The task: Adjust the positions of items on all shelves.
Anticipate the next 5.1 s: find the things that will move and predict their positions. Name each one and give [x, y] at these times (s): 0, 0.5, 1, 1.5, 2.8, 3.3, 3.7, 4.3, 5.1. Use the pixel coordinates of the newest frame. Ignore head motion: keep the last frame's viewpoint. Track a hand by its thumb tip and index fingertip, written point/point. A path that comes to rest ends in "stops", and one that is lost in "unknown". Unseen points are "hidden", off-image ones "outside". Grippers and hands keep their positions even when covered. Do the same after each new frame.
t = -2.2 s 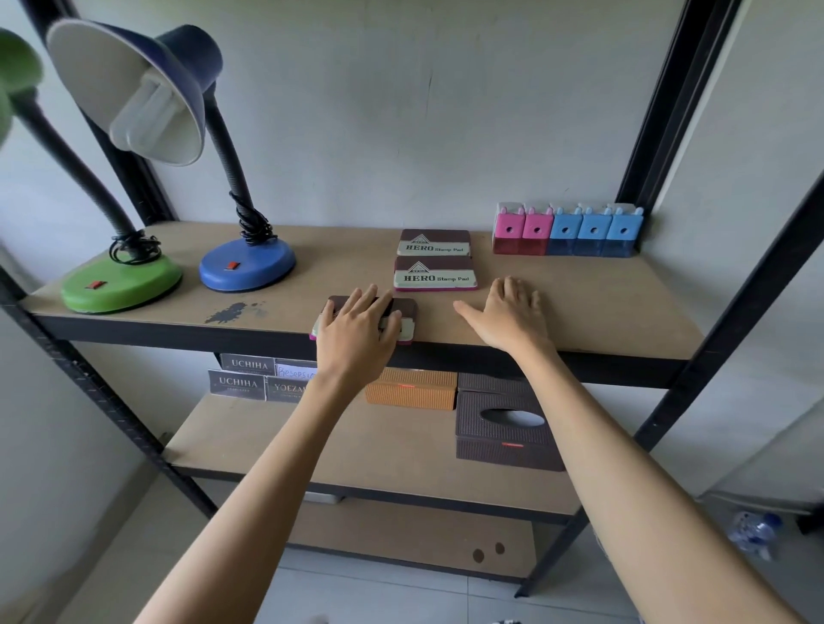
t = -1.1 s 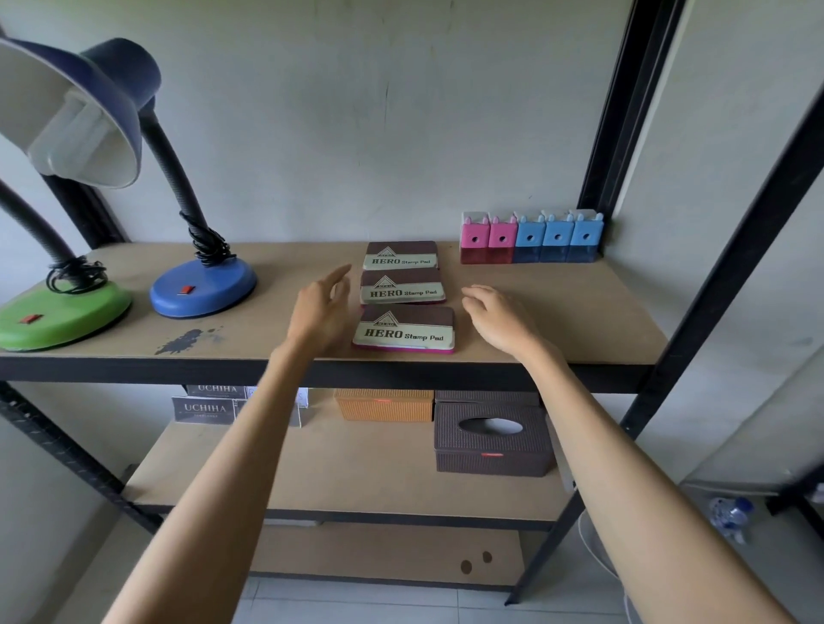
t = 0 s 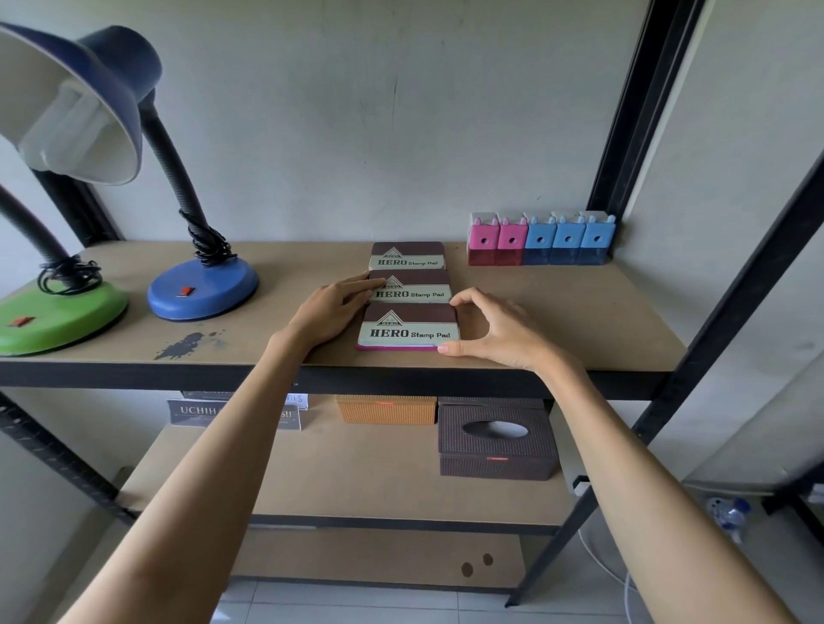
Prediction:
HERO stamp pad: [409, 325] [409, 325] [408, 326] [407, 325] [427, 326] stops
green desk lamp: [28, 228] [28, 228] [28, 228] [28, 228] outside outside [4, 142] [20, 147] [43, 150]
blue desk lamp: [170, 165] [170, 165] [170, 165] [170, 165] [158, 179] [170, 174] [185, 168] [192, 163] [190, 162]
left hand: [371, 291]/[386, 278] [369, 290]/[385, 278] [369, 289]/[383, 278] [368, 289]/[381, 276] [107, 312]/[32, 273] [151, 280]/[97, 251] [172, 258]/[117, 229] [150, 270]/[108, 240] [156, 266]/[109, 247]
right hand: [440, 348]/[452, 307] [438, 346]/[448, 305] [437, 347]/[448, 305] [438, 345]/[448, 304] [161, 310]/[236, 267] [169, 303]/[246, 261] [184, 288]/[255, 249] [194, 280]/[259, 239] [195, 279]/[260, 238]

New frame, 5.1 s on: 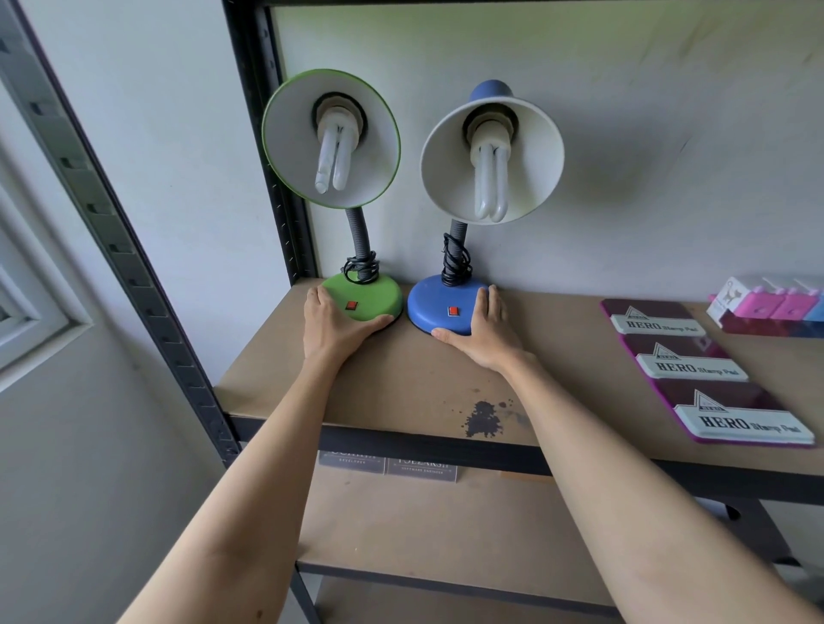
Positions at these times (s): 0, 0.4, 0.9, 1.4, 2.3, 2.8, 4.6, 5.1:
blue desk lamp: [465, 215] [462, 216] [473, 195] stops
left hand: [389, 315]/[332, 290] [390, 315]/[331, 290] [382, 328]/[327, 279] [449, 320]/[407, 226] outside outside outside unknown
right hand: [434, 332]/[487, 290] [429, 332]/[486, 290] [452, 347]/[497, 296] [589, 320]/[626, 225] outside outside unknown

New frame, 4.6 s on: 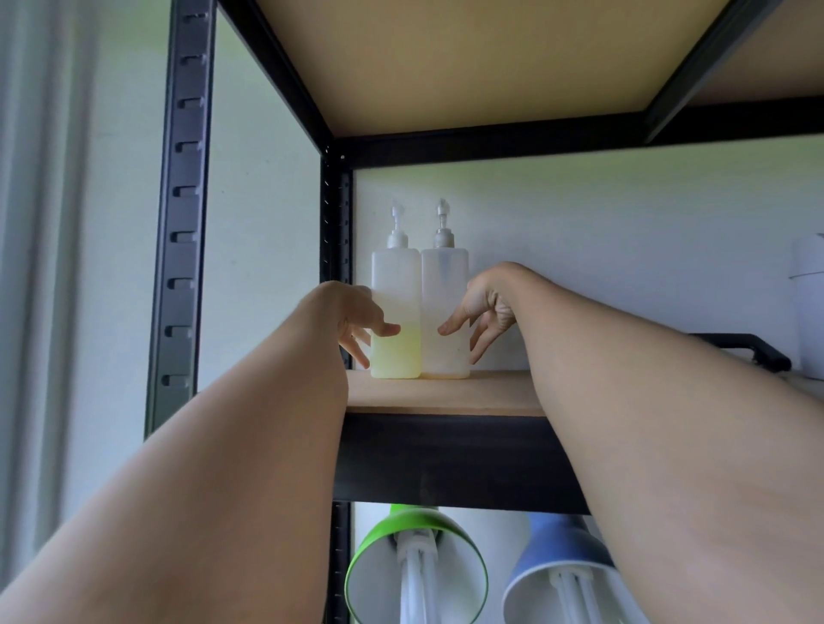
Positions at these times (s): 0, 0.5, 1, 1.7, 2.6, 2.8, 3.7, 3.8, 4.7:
black hole punch: [773, 359] [773, 359] [773, 359] [773, 359] [726, 359] [715, 358] stops
black hole punch: [736, 351] [736, 351] [736, 351] [736, 351] [797, 362] [761, 362] [722, 360] stops

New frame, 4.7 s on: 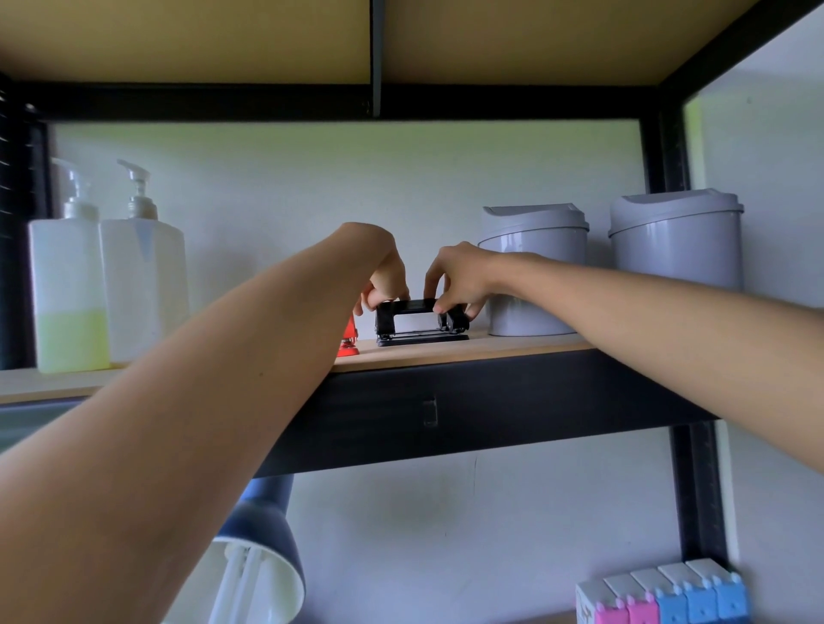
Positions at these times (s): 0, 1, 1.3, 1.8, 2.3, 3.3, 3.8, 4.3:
red hole punch: [348, 335] [307, 332] [313, 330] [316, 331] [328, 327] [336, 325] stops
left hand: [356, 299]/[400, 302] [327, 335]/[348, 296] [309, 340]/[345, 297] [275, 347]/[327, 318] [283, 335]/[338, 317] [288, 330]/[349, 310] [291, 334]/[347, 308] [288, 325]/[350, 308]
right hand: [436, 312]/[427, 305] [439, 277]/[426, 291] [443, 286]/[432, 299] [440, 285]/[430, 296] [440, 290]/[429, 297] stops

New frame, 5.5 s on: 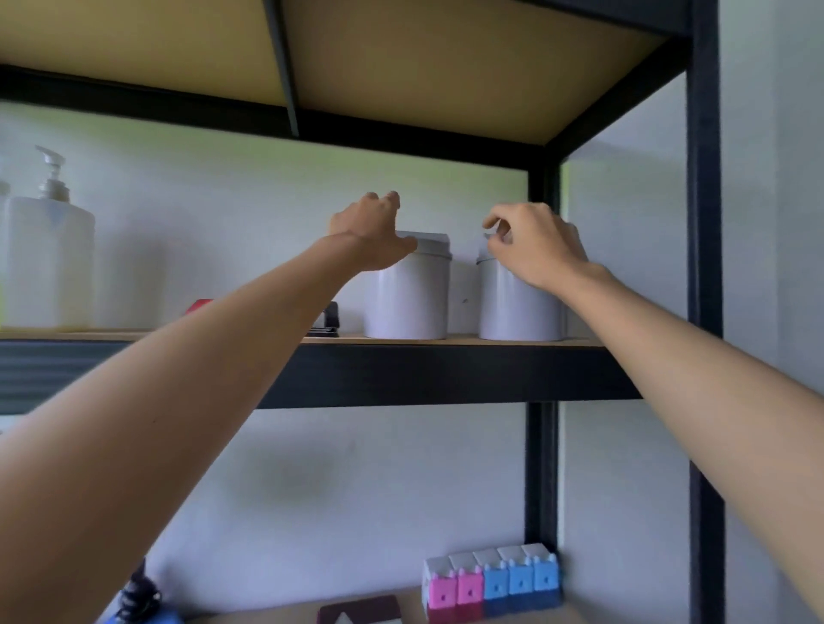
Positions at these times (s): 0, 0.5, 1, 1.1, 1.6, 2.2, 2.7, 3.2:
small gray lidded bin: [521, 288] [521, 288] [502, 291] [499, 291] [495, 291] stops
left hand: [414, 238]/[395, 201] [442, 287]/[419, 239] [431, 286]/[425, 235] [431, 286]/[427, 234] [435, 290]/[371, 222] [428, 304]/[394, 294] stops
right hand: [498, 230]/[486, 222] [522, 274]/[545, 235] [491, 287]/[521, 233] [489, 287]/[520, 234] [484, 288]/[522, 234] [480, 303]/[522, 273] [480, 304]/[527, 272] [483, 304]/[529, 273]

